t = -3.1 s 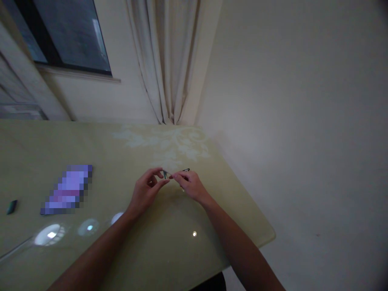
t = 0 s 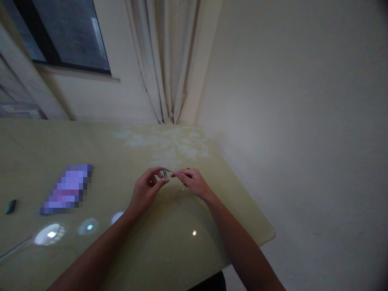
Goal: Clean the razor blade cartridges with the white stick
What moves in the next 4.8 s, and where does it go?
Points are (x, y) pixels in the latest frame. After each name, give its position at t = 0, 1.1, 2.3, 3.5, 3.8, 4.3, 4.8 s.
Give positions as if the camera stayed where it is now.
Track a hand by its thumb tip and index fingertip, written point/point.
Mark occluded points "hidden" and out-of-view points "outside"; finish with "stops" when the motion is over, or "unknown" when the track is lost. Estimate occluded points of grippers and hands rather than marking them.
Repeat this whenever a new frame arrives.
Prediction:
green razor blade cartridge: (165, 175) (167, 174) (180, 181) (186, 175) stops
white toothbrush-like stick with dark bristles: (175, 174) (176, 174) (206, 169) (207, 178) stops
smartphone with lit screen: (68, 189) (68, 189) (68, 189) (68, 189) (68, 189) (62, 190) (47, 178)
left hand: (167, 178)/(164, 170) (169, 177)/(165, 169) (182, 184)/(177, 179) (185, 179)/(185, 173) (182, 181)/(180, 171) (111, 194)/(116, 185) (113, 179)/(104, 177)
right hand: (176, 173)/(171, 177) (178, 171)/(172, 175) (200, 166)/(197, 169) (202, 170)/(203, 171) stops

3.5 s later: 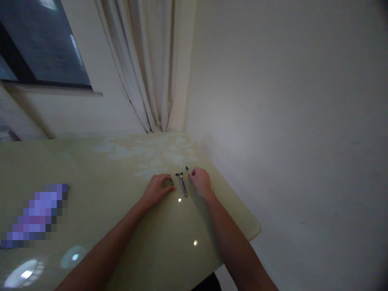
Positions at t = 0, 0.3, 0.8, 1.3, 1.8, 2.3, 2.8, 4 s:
green razor blade cartridge: (179, 174) (179, 174) (179, 174) (179, 174) (179, 174) (179, 174) (179, 174) (146, 193)
silver and black razor handle: (183, 186) (183, 186) (183, 186) (183, 186) (183, 186) (183, 186) (182, 185) (152, 196)
smartphone with lit screen: (36, 216) (36, 216) (24, 217) outside stops
left hand: (173, 186)/(172, 180) (169, 189)/(167, 179) (91, 214)/(98, 202) (93, 197)/(83, 196) (150, 196)/(152, 200) (144, 191)/(146, 192) (147, 194)/(147, 194) (150, 198)/(153, 186)
right hand: (190, 175)/(191, 176) (190, 174)/(191, 176) (188, 174)/(190, 176) (188, 173)/(191, 175) (191, 167)/(192, 174) (185, 173)/(187, 178) (181, 177)/(184, 181) (155, 187)/(158, 204)

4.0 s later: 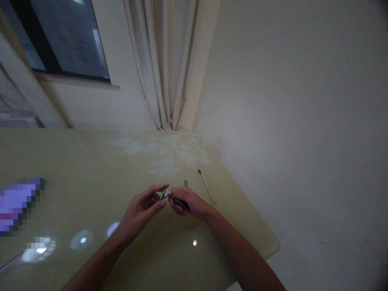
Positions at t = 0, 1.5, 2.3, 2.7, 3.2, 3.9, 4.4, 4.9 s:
green razor blade cartridge: (186, 184) (186, 184) (186, 184) (186, 184) (186, 184) (186, 184) (161, 189) (145, 191)
green razor blade cartridge: (164, 194) (163, 186) (134, 185) (136, 186) (138, 188) (150, 191) (124, 191) (120, 193)
white toothbrush-like stick with dark bristles: (207, 186) (207, 186) hidden hidden hidden (198, 193) (164, 203) (156, 196)
silver and black razor handle: (179, 202) (177, 195) (199, 181) (199, 180) (199, 179) (199, 180) (166, 183) (164, 188)
left hand: (166, 199)/(168, 186) (166, 192)/(168, 180) (137, 188)/(135, 181) (140, 190)/(139, 182) (141, 191)/(139, 183) (152, 195)/(151, 187) (127, 194)/(125, 187) (123, 197)/(121, 186)
right hand: (172, 189)/(173, 206) (169, 184)/(172, 195) (193, 168)/(190, 174) (194, 168)/(190, 174) (194, 168)/(190, 174) (193, 179)/(194, 180) (163, 183)/(167, 181) (155, 188)/(161, 187)

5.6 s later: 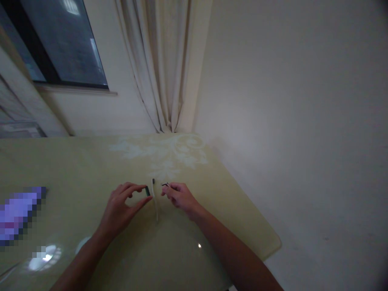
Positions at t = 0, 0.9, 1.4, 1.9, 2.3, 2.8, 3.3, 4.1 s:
green razor blade cartridge: (147, 192) (159, 199) (160, 199) (158, 199) (158, 197) (153, 193) stops
silver and black razor handle: (172, 188) (172, 193) (174, 193) (175, 199) (174, 197) (168, 194) stops
left hand: (150, 197)/(146, 189) (160, 205)/(157, 188) (163, 206)/(160, 187) (157, 198)/(160, 208) (157, 200)/(162, 196) (153, 198)/(157, 185) (155, 200)/(157, 186) (156, 201)/(157, 186)
right hand: (161, 187)/(162, 195) (159, 199)/(158, 199) (159, 199)/(159, 199) (161, 203)/(158, 199) (160, 204)/(159, 194) (164, 193)/(156, 200) (162, 195)/(157, 203) (162, 196)/(160, 206)

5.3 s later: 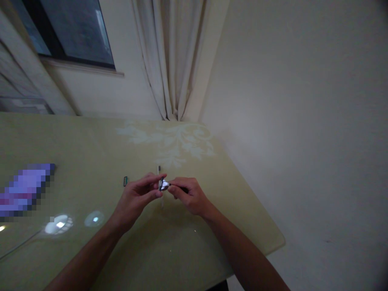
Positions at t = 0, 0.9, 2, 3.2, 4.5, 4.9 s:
green razor blade cartridge: (161, 184) (161, 184) (163, 183) (208, 163) stops
green razor blade cartridge: (125, 181) (125, 181) (125, 181) (125, 181) (163, 185) (165, 185)
white toothbrush-like stick with dark bristles: (161, 189) (161, 189) (161, 189) (161, 189) (174, 178) (173, 173)
silver and black razor handle: (178, 188) (179, 187) (179, 187) (213, 177) stops
left hand: (165, 191)/(166, 176) (165, 192)/(166, 176) (165, 191)/(165, 177) (128, 185)/(126, 174) (163, 188)/(158, 179) (165, 189)/(161, 181)
right hand: (167, 188)/(165, 195) (168, 188)/(167, 194) (168, 188)/(168, 194) (209, 167)/(210, 170) (174, 184)/(173, 180) (166, 183)/(167, 189)

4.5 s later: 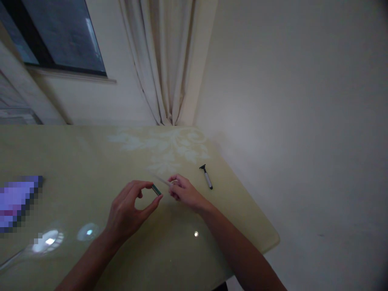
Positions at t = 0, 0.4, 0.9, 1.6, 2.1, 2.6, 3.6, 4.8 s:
green razor blade cartridge: (156, 191) (158, 191) (162, 193) (160, 187) (162, 188) (165, 193) (161, 192) (162, 189)
white toothbrush-like stick with dark bristles: (168, 184) (166, 179) (168, 179) (172, 178) (173, 177) (172, 177) (169, 180) (170, 181)
left hand: (158, 194)/(153, 185) (159, 195)/(155, 186) (161, 194)/(160, 186) (158, 192)/(157, 189) (161, 195)/(159, 190) (165, 200)/(163, 184) (160, 193)/(164, 189) (163, 195)/(163, 181)
right hand: (169, 189)/(168, 185) (161, 189)/(162, 195) (165, 190)/(167, 194) (166, 185)/(165, 189) (167, 185)/(168, 187) (168, 188)/(169, 190) (167, 191)/(167, 192) (163, 188)/(165, 192)

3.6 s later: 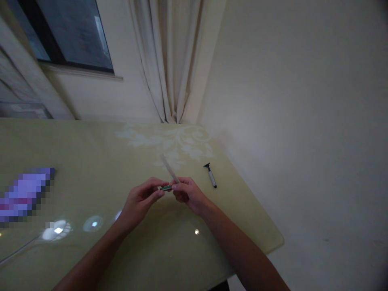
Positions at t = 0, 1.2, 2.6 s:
left hand: (165, 190)/(169, 186) (167, 192)/(168, 178) (171, 197)/(168, 182)

